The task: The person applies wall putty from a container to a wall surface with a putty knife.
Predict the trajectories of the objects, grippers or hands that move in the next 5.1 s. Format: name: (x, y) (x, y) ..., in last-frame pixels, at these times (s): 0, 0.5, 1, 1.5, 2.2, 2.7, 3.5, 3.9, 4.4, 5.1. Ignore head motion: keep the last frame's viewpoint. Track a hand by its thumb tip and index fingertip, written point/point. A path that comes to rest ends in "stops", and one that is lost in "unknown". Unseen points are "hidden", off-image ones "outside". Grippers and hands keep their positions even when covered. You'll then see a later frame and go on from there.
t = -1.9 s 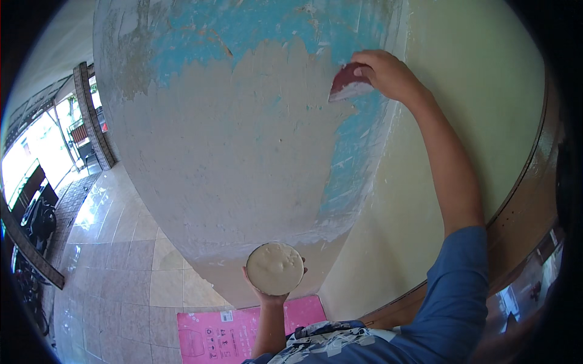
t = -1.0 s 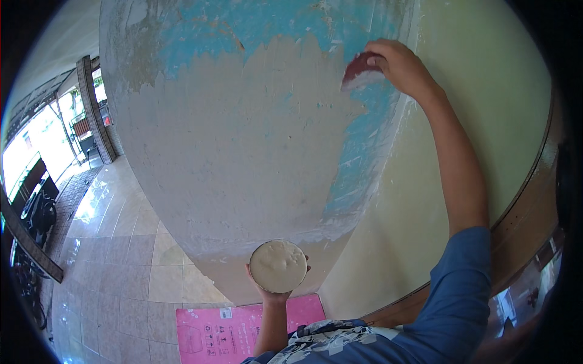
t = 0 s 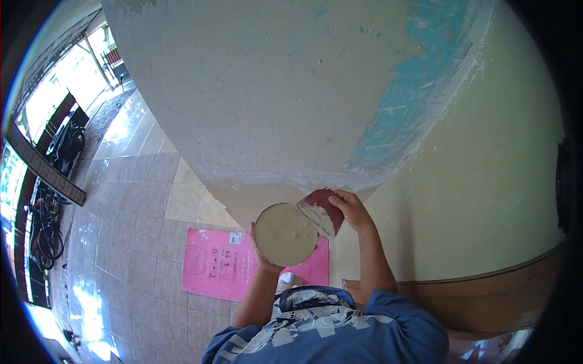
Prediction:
dark red putty knife: (322, 211) (323, 209) (282, 232) (270, 238) (267, 243) (266, 246) (273, 255) (272, 250) (283, 237) (428, 9)
round putty container: (285, 235) (279, 240) (248, 238) (238, 236) (235, 233) (238, 234) (241, 236) (246, 234) (252, 233) (262, 212)
left hand: (246, 226)/(277, 211) (247, 226)/(280, 217) (218, 225)/(243, 214) (210, 222)/(235, 213) (208, 218)/(236, 210) unknown
right hand: (330, 198)/(324, 198) (335, 198)/(329, 192) (293, 214)/(288, 201) (280, 223)/(276, 209) (277, 229)/(273, 215) (279, 234)/(275, 219) (283, 245)/(290, 223) (283, 252)/(290, 238) (298, 236)/(300, 226) (459, 2)/(449, 5)

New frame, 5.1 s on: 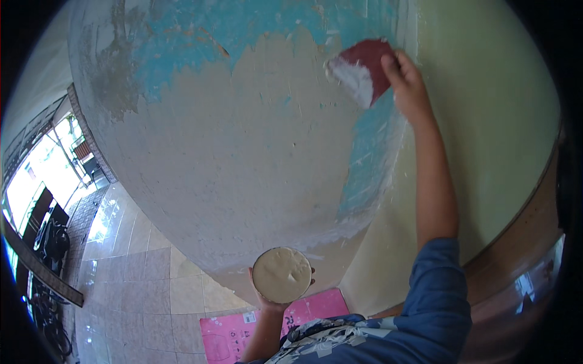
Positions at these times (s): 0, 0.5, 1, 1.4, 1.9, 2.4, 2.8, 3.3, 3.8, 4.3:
dark red putty knife: (363, 71) (352, 37) (351, 39) (350, 45) (355, 30) (346, 45) (343, 46) (353, 31) (348, 44) (359, 32)
left hand: (246, 270)/(285, 252) (252, 275)/(286, 255) (254, 273)/(286, 253) (259, 270)/(291, 251) (258, 274)/(290, 254) stops
right hand: (383, 56)/(376, 59) (371, 18)/(367, 19) (369, 20)/(365, 19) (367, 24)/(365, 19) (373, 17)/(369, 15) (367, 23)/(364, 19) (360, 24)/(363, 19) (371, 17)/(366, 18) (370, 20)/(367, 19) (376, 17)/(373, 16)

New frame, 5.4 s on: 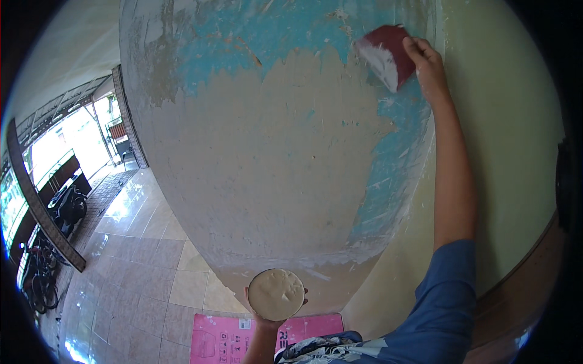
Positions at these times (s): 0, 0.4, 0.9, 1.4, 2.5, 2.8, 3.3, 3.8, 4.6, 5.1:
dark red putty knife: (386, 56) (384, 63) (382, 58) (392, 60) (388, 72) (390, 65) (392, 54) (386, 57) (383, 61) (340, 240)
right hand: (405, 39)/(401, 41) (404, 41)/(402, 40) (399, 39)/(399, 38) (410, 42)/(407, 45) (408, 46)/(407, 44) (410, 44)/(407, 43) (410, 38)/(409, 41) (406, 37)/(404, 40) (406, 39)/(405, 42) (360, 219)/(349, 214)

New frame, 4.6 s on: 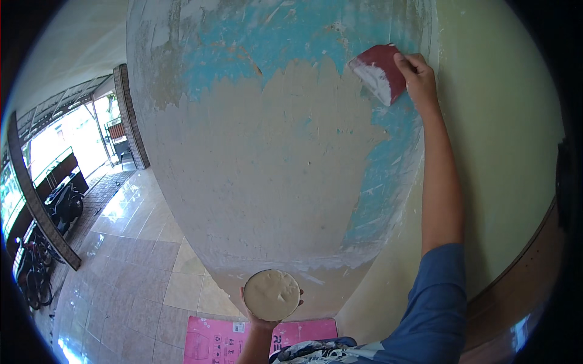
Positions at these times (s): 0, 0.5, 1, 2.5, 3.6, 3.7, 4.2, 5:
dark red putty knife: (379, 73) (334, 241) (316, 286) (290, 306) (287, 310) (284, 314) (302, 311) (318, 296)
round putty container: (271, 295) (271, 294) (269, 303) (270, 304) (266, 302) (265, 303) (270, 304) (286, 301)
left hand: (240, 288)/(275, 274) (237, 285)/(276, 273) (234, 292)/(265, 281) (240, 293)/(272, 284) (232, 293)/(266, 283) (233, 293)/(266, 283) (241, 294)/(270, 285) (254, 288)/(284, 280)
right hand: (401, 53)/(400, 55) (353, 221)/(343, 216) (325, 270)/(322, 263) (303, 291)/(294, 292) (300, 295)/(293, 298) (300, 298)/(293, 301) (318, 298)/(312, 298) (337, 293)/(334, 288)

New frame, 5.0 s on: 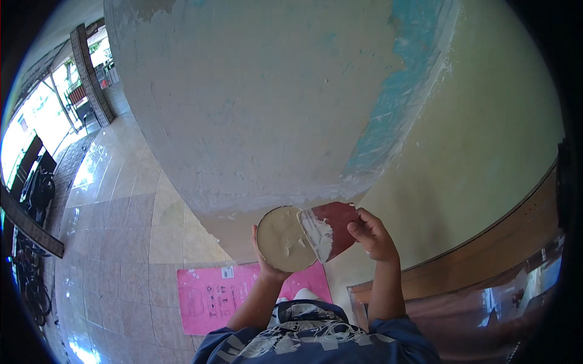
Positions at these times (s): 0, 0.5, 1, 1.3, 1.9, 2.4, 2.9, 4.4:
dark red putty knife: (328, 229) (316, 185) (397, 13) (385, 11) (387, 17) (394, 5) (398, 8) (405, 65)
round putty container: (288, 239) (285, 216) (284, 209) (280, 210) (280, 211) (280, 212) (278, 214) (272, 222)
left hand: (251, 229)/(283, 215) (245, 210)/(278, 190) (242, 205)/(284, 182) (239, 209)/(278, 184) (239, 211)/(278, 186) (239, 211)/(279, 186) (237, 213)/(276, 189) (232, 221)/(272, 194)
right hand: (349, 225)/(343, 220) (338, 171)/(332, 173) (423, 7)/(413, 8) outside (409, 1)/(402, 3) outside outside (425, 67)/(409, 54)

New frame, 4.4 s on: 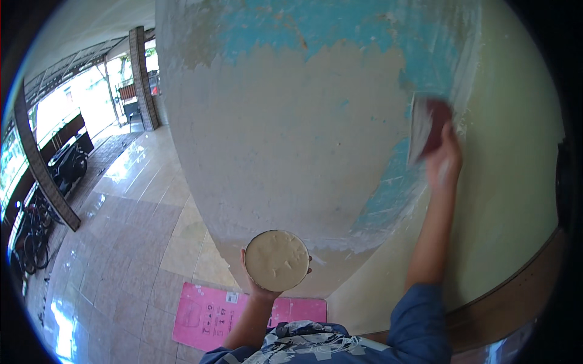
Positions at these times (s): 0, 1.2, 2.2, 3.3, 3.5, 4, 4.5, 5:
dark red putty knife: (429, 127) (326, 264) (303, 278) (292, 288) (290, 290) (295, 291) (302, 282) (302, 270)
round putty container: (277, 260) (279, 270) (271, 270) (259, 274) (258, 275) (261, 277) stops
left hand: (242, 249)/(283, 235) (248, 255)/(277, 247) (240, 261)/(267, 249) (227, 266)/(257, 254) (227, 267)/(257, 255) (230, 267)/(260, 257) (235, 263)/(266, 255) (228, 258)/(271, 253)
right hand: (447, 130)/(435, 115) (340, 251)/(337, 242) (318, 263)/(311, 265) (307, 273)/(300, 275) (307, 275)/(299, 277) (312, 278)/(304, 280) (323, 278)/(322, 261) (325, 270)/(329, 259)

